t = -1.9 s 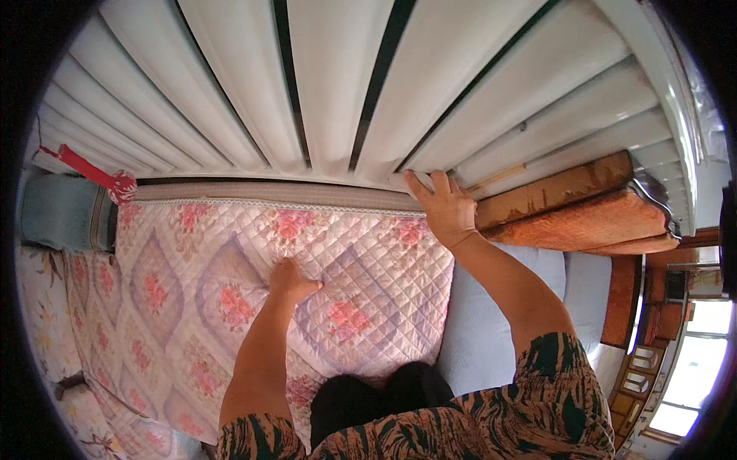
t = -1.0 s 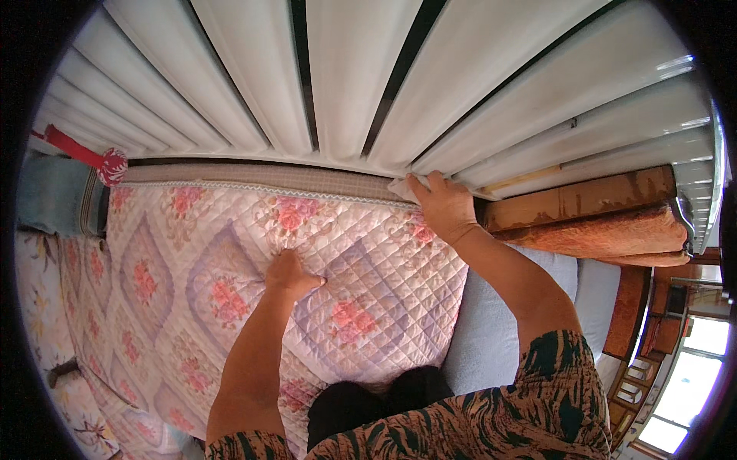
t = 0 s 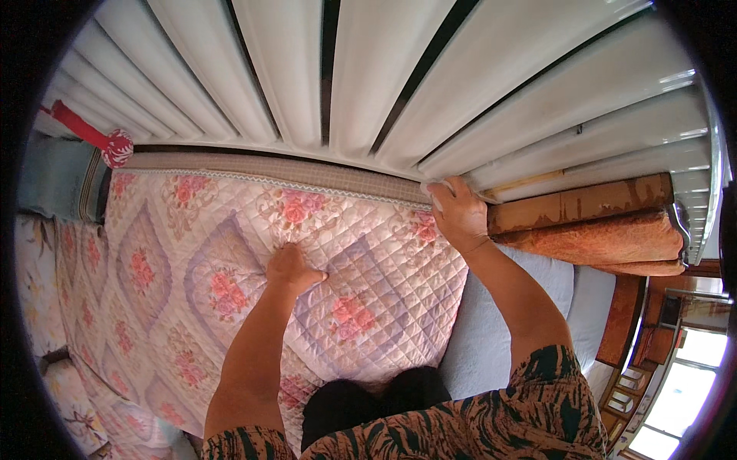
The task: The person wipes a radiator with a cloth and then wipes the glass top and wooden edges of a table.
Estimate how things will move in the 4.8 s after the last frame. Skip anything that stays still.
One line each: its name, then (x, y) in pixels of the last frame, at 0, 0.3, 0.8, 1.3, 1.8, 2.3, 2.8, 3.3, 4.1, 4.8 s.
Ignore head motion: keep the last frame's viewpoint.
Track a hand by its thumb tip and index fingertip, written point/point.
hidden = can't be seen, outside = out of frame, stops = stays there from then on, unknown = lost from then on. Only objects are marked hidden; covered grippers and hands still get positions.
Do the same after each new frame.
light grey cleaning cloth: (433, 189) (427, 177) (481, 210) (441, 192) (420, 178) (460, 220) (714, 204) hidden hidden hidden
left hand: (324, 277)/(296, 254) (326, 276)/(298, 254) (326, 275)/(298, 254) (326, 274)/(299, 253) (324, 275)/(298, 253) (321, 274)/(297, 249) (267, 167)/(207, 98) unknown
right hand: (438, 202)/(434, 189) (424, 187)/(419, 174) (429, 196)/(428, 183) (444, 206)/(442, 191) (425, 195)/(423, 177) (462, 224)/(465, 198) unknown

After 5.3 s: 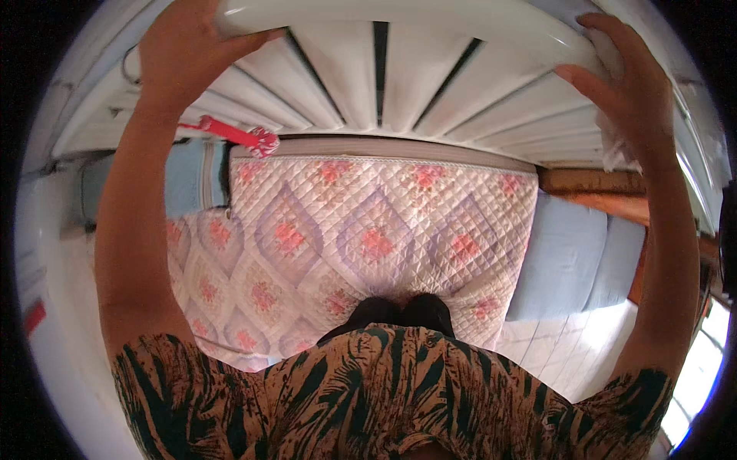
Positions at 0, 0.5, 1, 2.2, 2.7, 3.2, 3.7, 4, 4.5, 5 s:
light grey cleaning cloth: (610, 121) (572, 66) (537, 41) (352, 8) outside (287, 7) (285, 9) (273, 2) (140, 146) (212, 249)
left hand: (276, 31)/outside (269, 25)/outside (259, 39)/(234, 7) (83, 91)/(98, 87) (85, 92)/(96, 89) (103, 87)/(106, 86) (119, 76)/(114, 82) (121, 72)/(114, 81) (142, 133)/(131, 109) (177, 236)/(193, 220)
right hand: (581, 72)/(590, 23) (520, 46)/outside (505, 41)/outside (333, 29)/outside (299, 27)/outside (279, 31)/outside (271, 32)/outside (258, 14)/outside (132, 131)/(111, 93) (167, 161)/(143, 116)

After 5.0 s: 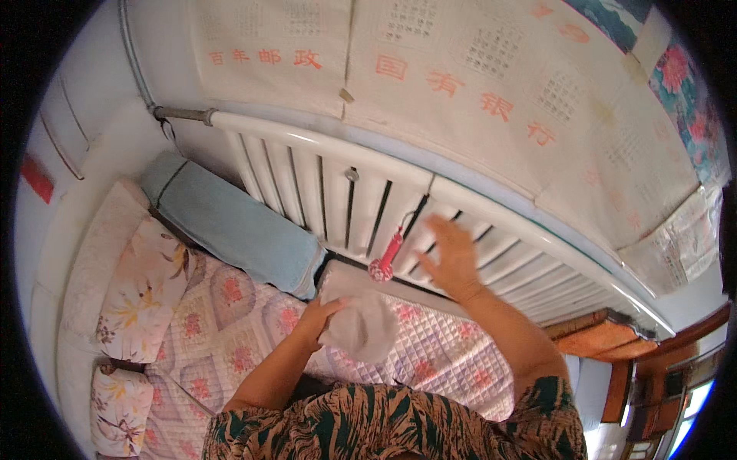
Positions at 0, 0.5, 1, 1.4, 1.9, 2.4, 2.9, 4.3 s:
light grey cleaning cloth: (360, 323) (250, 188) (304, 131) (229, 117) (246, 175) (238, 181) (273, 211) (312, 190)
left hand: (340, 299)/(342, 295) (241, 174)/(237, 169) (329, 147)/(313, 123) (251, 119)/(237, 110) (239, 167)/(234, 169) (236, 167)/(238, 168) (274, 191)/(278, 194) (321, 193)/(316, 192)
right hand: (415, 250)/(426, 217) (452, 215)/(467, 194) (454, 218)/(471, 200) (456, 224)/(471, 202) (459, 223)/(473, 199) (457, 224)/(470, 200) (454, 222)/(469, 200) (450, 217)/(466, 197)

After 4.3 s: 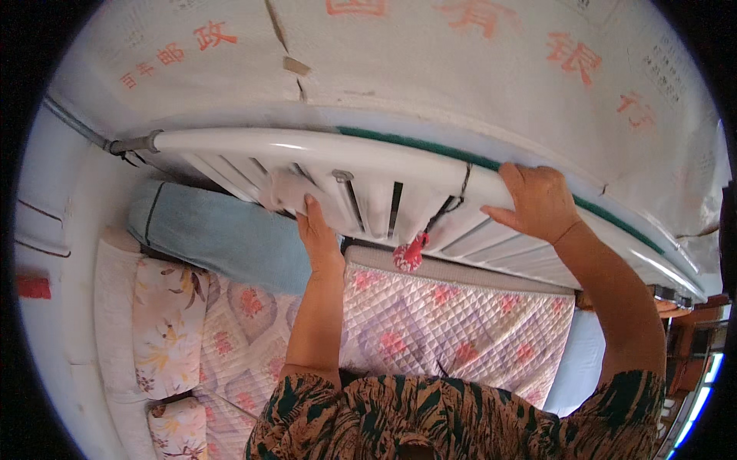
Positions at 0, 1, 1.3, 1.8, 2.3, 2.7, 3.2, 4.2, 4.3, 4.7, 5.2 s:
light grey cleaning cloth: (295, 193) (340, 238) (335, 211) (380, 152) (427, 140) (490, 161) (490, 171) (456, 164) (448, 163) (522, 184) (632, 245)
left hand: (306, 198)/(302, 191) (356, 228)/(355, 228) (338, 213)/(333, 201) (410, 192)/(404, 176) (426, 181)/(443, 158) (495, 186)/(499, 161) (462, 186)/(461, 148) (342, 126)/(339, 131) (334, 127)/(329, 135) stops
right hand: (486, 209)/(507, 180) (487, 214)/(505, 182) (482, 209)/(500, 179) (479, 211)/(496, 181) (474, 212)/(493, 180) (529, 140)/(487, 128) (490, 187)/(473, 157) (456, 203)/(473, 158) (447, 204)/(464, 159) (518, 223)/(530, 191) (632, 264)/(645, 242)

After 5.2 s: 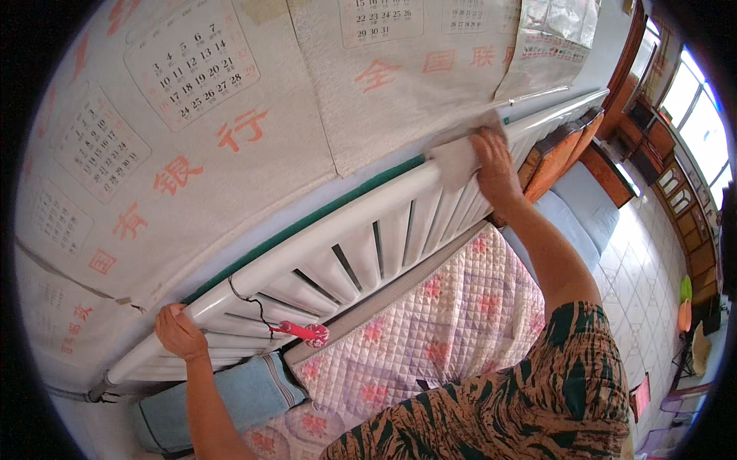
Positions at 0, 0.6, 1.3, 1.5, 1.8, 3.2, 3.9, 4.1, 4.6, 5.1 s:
light grey cleaning cloth: (466, 153) (367, 205) (275, 256) (295, 279) (327, 291) (266, 326) (313, 314) (311, 343) (303, 330) (262, 327)
left hand: (176, 308)/(182, 309) (179, 306)/(184, 309) (179, 297)/(180, 296) (183, 289)/(185, 296) (183, 291)/(185, 294) (185, 295)/(186, 299) (188, 276)/(188, 278) (185, 307)/(186, 309) (185, 294)/(185, 298) (182, 296)/(183, 296)
right hand: (484, 165)/(474, 137) (384, 228)/(365, 188) (294, 265)/(276, 257) (310, 291)/(301, 281) (327, 307)/(339, 300) (278, 328)/(272, 326) (320, 298)/(314, 307) (309, 330)/(304, 329) (317, 318)/(310, 320) (281, 317)/(272, 320)

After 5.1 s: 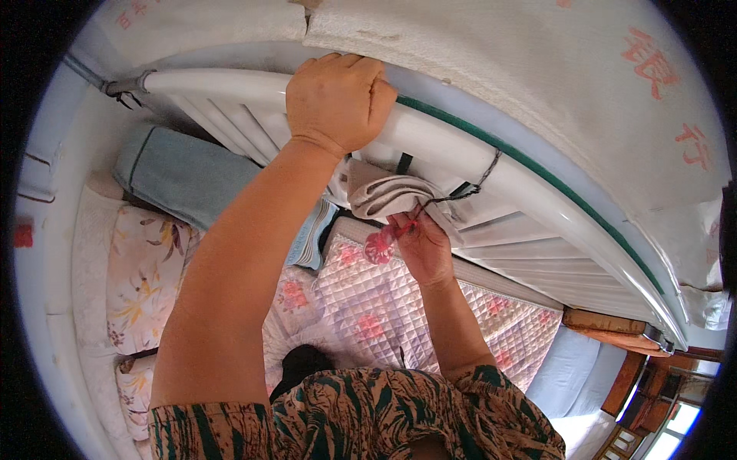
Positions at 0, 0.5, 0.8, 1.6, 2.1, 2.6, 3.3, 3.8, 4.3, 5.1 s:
light grey cleaning cloth: (394, 198) (388, 194) (415, 230) (480, 240) (628, 319) (552, 209) (537, 183) (553, 187) (505, 368) (403, 405)
left hand: (381, 80)/(374, 81) (377, 80)/(368, 83) (384, 82)/(377, 81) (377, 76)/(370, 75) (359, 65)/(348, 62) (323, 93)/(323, 74) (370, 256)/(355, 220) outside (253, 423)/(254, 416) outside
right hand: (426, 212)/(413, 203) (419, 202)/(398, 189) (423, 225)/(422, 220) (494, 245)/(491, 236) (605, 320)/(622, 319) (547, 237)/(560, 231) (533, 203)/(571, 168) (566, 198)/(581, 178) (510, 366)/(515, 359) (404, 408)/(412, 397)

